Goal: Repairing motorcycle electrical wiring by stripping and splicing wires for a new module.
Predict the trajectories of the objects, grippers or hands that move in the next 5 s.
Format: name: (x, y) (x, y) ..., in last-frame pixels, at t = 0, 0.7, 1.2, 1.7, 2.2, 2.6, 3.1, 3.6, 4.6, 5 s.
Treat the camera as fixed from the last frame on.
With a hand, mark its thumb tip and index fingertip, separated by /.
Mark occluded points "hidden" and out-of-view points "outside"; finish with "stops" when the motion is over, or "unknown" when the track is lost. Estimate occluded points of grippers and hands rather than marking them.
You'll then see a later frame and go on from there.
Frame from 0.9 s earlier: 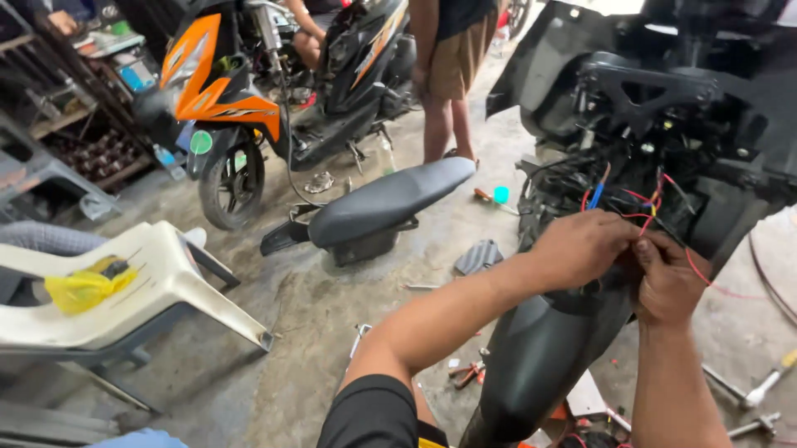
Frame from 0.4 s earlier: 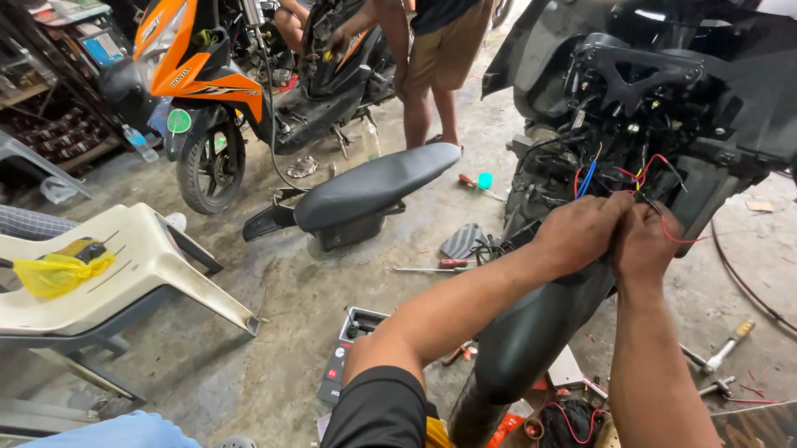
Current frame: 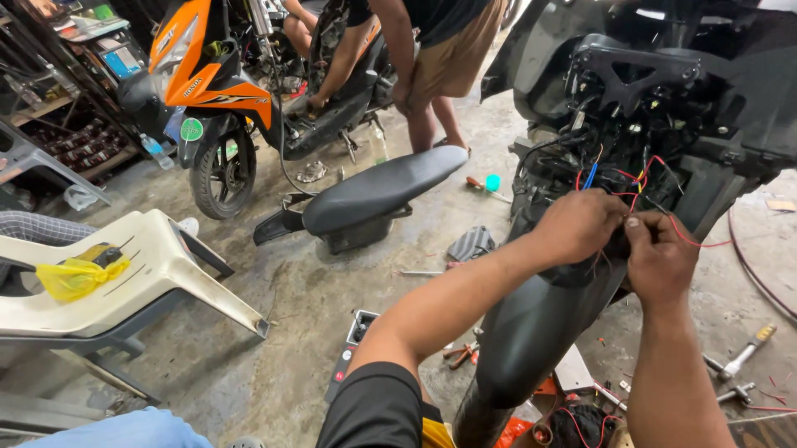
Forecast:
bundle of red and black wires with stripped ends: (629, 213) (610, 241) (623, 247) (625, 241) (628, 225) (624, 229) (615, 240) (620, 245) (619, 222) (614, 226)
left hand: (622, 215)/(628, 212) (601, 246)/(608, 242) (613, 249)/(623, 246) (622, 239)/(633, 235) (614, 235)/(621, 226) (611, 239)/(623, 229) (611, 240)/(620, 236) (620, 240)/(630, 238) (613, 228)/(617, 222) (607, 239)/(611, 228)
right hand: (635, 220)/(631, 219) (612, 249)/(606, 256) (625, 254)/(619, 264) (620, 243)/(623, 232) (623, 233)/(625, 229) (620, 238)/(619, 240) (615, 244)/(615, 242) (615, 262)/(619, 249) (610, 234)/(610, 231) (613, 237)/(606, 234)

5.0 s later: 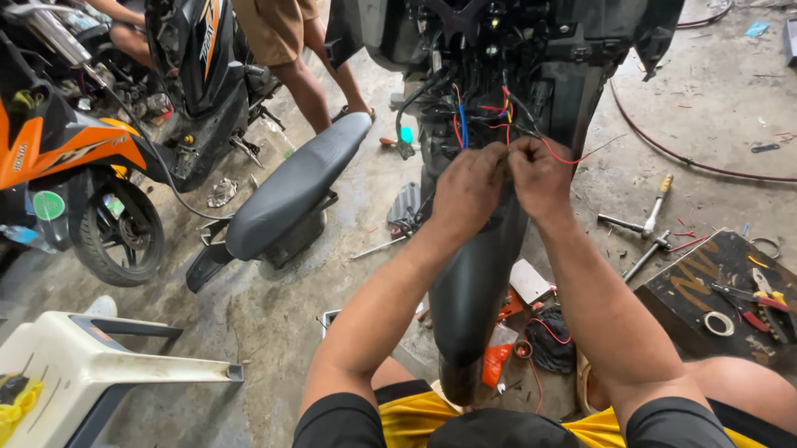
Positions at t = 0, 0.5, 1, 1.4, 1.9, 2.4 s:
bundle of red and black wires with stripped ends: (508, 146) (510, 150) (506, 132) (507, 137) (508, 131) (509, 167)
left hand: (505, 162)/(505, 150) (503, 147)/(508, 144) (501, 142)/(506, 141) (503, 151)/(508, 148) (505, 134)/(506, 137) (515, 174)/(500, 179)
right hand: (513, 156)/(506, 155) (528, 168)/(522, 159) (507, 142)/(510, 142) (504, 136)/(509, 134) (531, 154)/(521, 146) outside

